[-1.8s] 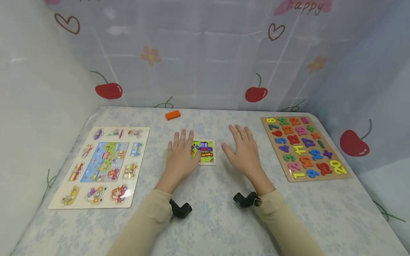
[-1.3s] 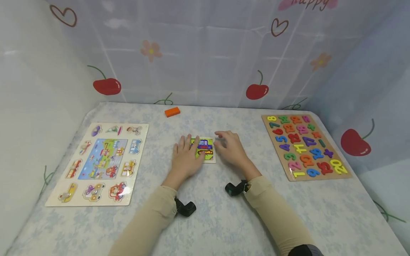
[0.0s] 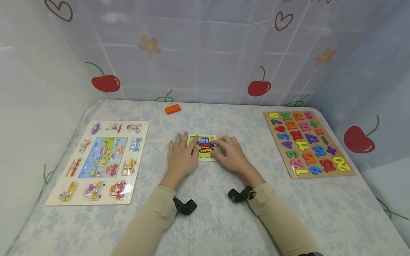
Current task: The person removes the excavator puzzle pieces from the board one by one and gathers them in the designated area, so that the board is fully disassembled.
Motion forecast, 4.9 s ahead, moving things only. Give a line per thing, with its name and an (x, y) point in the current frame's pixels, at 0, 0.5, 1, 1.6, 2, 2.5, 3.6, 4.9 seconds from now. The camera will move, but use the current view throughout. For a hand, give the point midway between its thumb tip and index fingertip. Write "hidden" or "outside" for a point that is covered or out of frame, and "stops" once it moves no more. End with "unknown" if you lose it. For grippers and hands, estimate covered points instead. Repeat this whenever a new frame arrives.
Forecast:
green jigsaw piece with red and yellow track end: (209, 154) (210, 153) (211, 153) (210, 152) (217, 151) (247, 152) (260, 152) (261, 153)
right hand: (213, 147) (210, 151) (210, 151) (211, 150) (218, 149) (248, 148) (261, 149) (230, 148)

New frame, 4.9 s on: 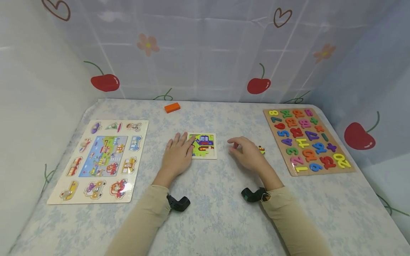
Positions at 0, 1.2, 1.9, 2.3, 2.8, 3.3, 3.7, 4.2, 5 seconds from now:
green jigsaw piece with dark track edge: (202, 154) (200, 151) (235, 147) (243, 148) stops
right hand: (230, 146) (205, 151) (239, 146) (247, 147) (246, 145) (245, 146) (244, 145) (238, 141) (201, 148)

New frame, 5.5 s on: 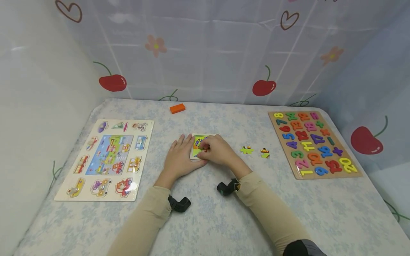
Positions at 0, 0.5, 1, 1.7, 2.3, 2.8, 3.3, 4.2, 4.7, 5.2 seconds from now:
lime green corner jigsaw piece: (197, 151) (197, 150) (217, 146) (233, 147) stops
right hand: (200, 152) (200, 152) (220, 146) (236, 147) (236, 147) (234, 145) (232, 143) (218, 142) stops

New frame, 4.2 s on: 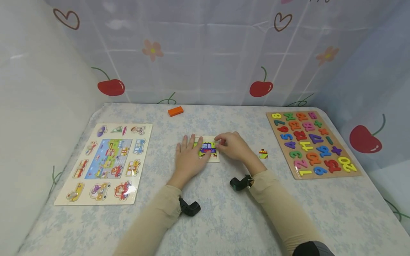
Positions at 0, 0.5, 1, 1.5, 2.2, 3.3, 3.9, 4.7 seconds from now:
green jigsaw piece with purple cab edge: (214, 144) (213, 145) (214, 144) (218, 141) (257, 128) (259, 130) stops
right hand: (216, 144) (214, 145) (215, 145) (220, 139) (261, 126) (261, 128) (234, 134) (208, 144)

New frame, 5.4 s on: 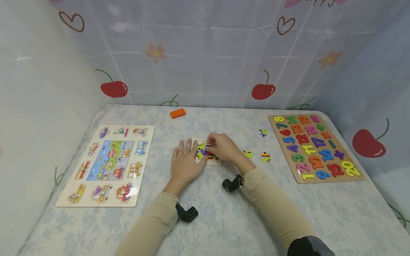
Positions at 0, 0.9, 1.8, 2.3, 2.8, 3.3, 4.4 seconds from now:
green jigsaw piece with blue cab window: (207, 147) (237, 133) (247, 132) stops
right hand: (208, 147) (241, 133) (252, 130) (240, 129) (219, 135) (203, 143) (203, 143)

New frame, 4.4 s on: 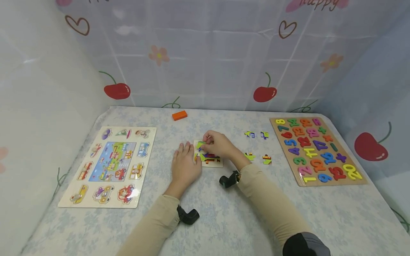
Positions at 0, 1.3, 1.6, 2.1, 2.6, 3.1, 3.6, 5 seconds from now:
green jigsaw piece with excavator arm: (201, 146) (234, 131) stops
purple and red jigsaw piece: (216, 159) (216, 159) (216, 159) (216, 159) (216, 157) (217, 155) (229, 150) (263, 148)
right hand: (205, 144) (238, 131) (236, 132) (222, 147) (218, 158) (218, 158) (233, 149) (268, 144)

